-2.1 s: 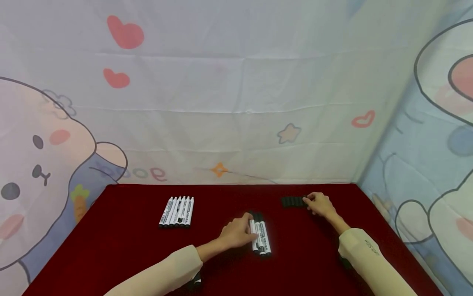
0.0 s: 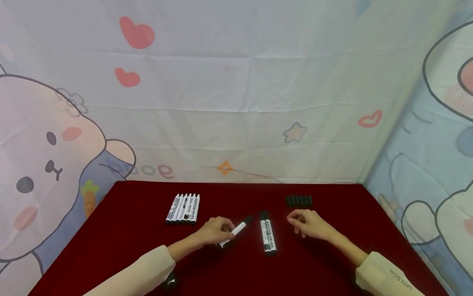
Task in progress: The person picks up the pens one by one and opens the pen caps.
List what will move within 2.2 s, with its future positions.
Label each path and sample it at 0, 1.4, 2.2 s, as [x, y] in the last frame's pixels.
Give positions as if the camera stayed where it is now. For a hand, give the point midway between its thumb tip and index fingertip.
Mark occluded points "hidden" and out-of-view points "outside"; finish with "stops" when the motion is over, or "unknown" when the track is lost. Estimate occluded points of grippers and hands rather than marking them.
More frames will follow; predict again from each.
white marker pen: [234, 234] [247, 236] [223, 225]
black pen cap: [248, 220] [268, 239] hidden
left hand: [233, 230] [253, 233] [227, 219]
right hand: [283, 215] [261, 238] unknown

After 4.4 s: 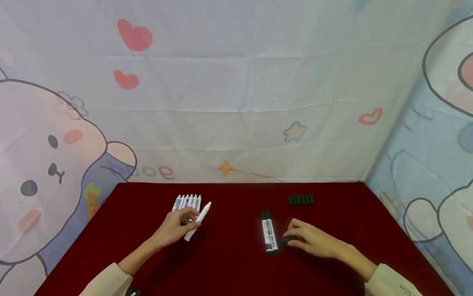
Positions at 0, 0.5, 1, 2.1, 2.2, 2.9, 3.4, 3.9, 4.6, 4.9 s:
white marker pen: [197, 221] [186, 216] [174, 211] [165, 208] [165, 209] stops
black pen cap: [286, 239] [287, 240] [286, 240] [287, 242] [286, 242] [287, 244] [286, 238] [295, 228] [317, 201] [318, 197]
left hand: [201, 215] [192, 208] [180, 203] [171, 201] [171, 201] [173, 203] [175, 198] [198, 202] [235, 218] [246, 219]
right hand: [280, 236] [281, 236] [281, 238] [281, 240] [281, 240] [281, 240] [282, 234] [289, 225] [306, 200] [311, 194]

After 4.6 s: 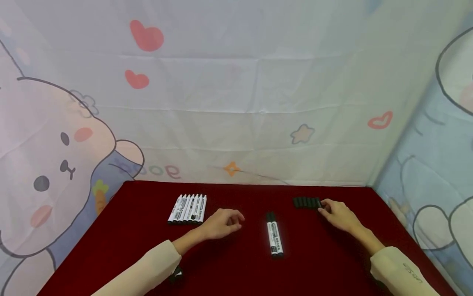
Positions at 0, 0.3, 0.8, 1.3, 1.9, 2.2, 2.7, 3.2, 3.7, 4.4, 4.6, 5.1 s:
white marker pen: [271, 238] [271, 238] [271, 238] [273, 239] [269, 238] [257, 237] [239, 245] [236, 247] [247, 246] [251, 239] [251, 239] [255, 238]
black pen cap: [268, 217] [268, 217] [268, 217] [269, 217] [269, 218] [264, 219] [255, 229] [259, 242] [269, 242] [270, 243] [270, 243] [275, 241]
left hand: [240, 219] [251, 221] [262, 221] [271, 223] [267, 224] [258, 226] [243, 236] [241, 242] [247, 242] [255, 237] stops
right hand: [312, 203] [317, 197] [317, 198] [316, 199] [317, 200] [309, 207] [294, 221] [284, 227] [268, 234] [263, 241] [263, 241] [269, 239]

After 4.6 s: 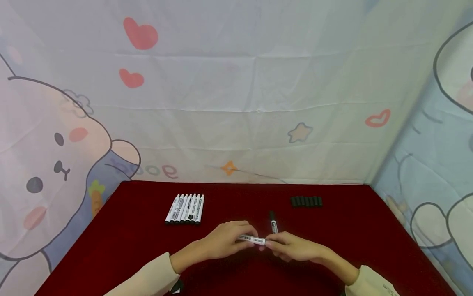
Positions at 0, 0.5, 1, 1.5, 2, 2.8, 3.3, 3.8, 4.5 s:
white marker pen: [248, 238] [253, 238] [226, 228] [235, 234] [232, 234] [211, 223] [205, 217] [193, 209] [175, 207]
black pen cap: [268, 243] [272, 240] [303, 227] [289, 240] [288, 246] [293, 248] stops
left hand: [253, 236] [256, 235] [228, 225] [236, 230] [233, 231] [215, 218] [210, 212] [198, 203] [181, 199]
right hand: [261, 240] [266, 238] [290, 226] [281, 235] [283, 240] [288, 243] stops

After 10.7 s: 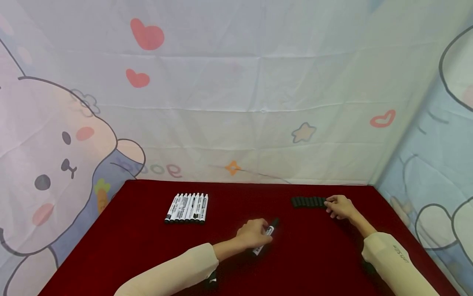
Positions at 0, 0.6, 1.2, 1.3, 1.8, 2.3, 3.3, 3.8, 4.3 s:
white marker pen: [263, 241] [246, 237] [240, 237] [241, 238] [248, 240] [250, 240] [255, 237] [233, 228] [245, 239]
black pen cap: [276, 223] [260, 220] [259, 224] [262, 228] [269, 238] [269, 241] [274, 238] [305, 226] [293, 235]
left hand: [265, 227] [251, 226] [245, 227] [245, 230] [251, 234] [253, 235] [256, 233] [234, 225] [246, 235]
right hand: [320, 198] [324, 199] [310, 203] [302, 206] [270, 227] [265, 238] [270, 236] [296, 224] [287, 230]

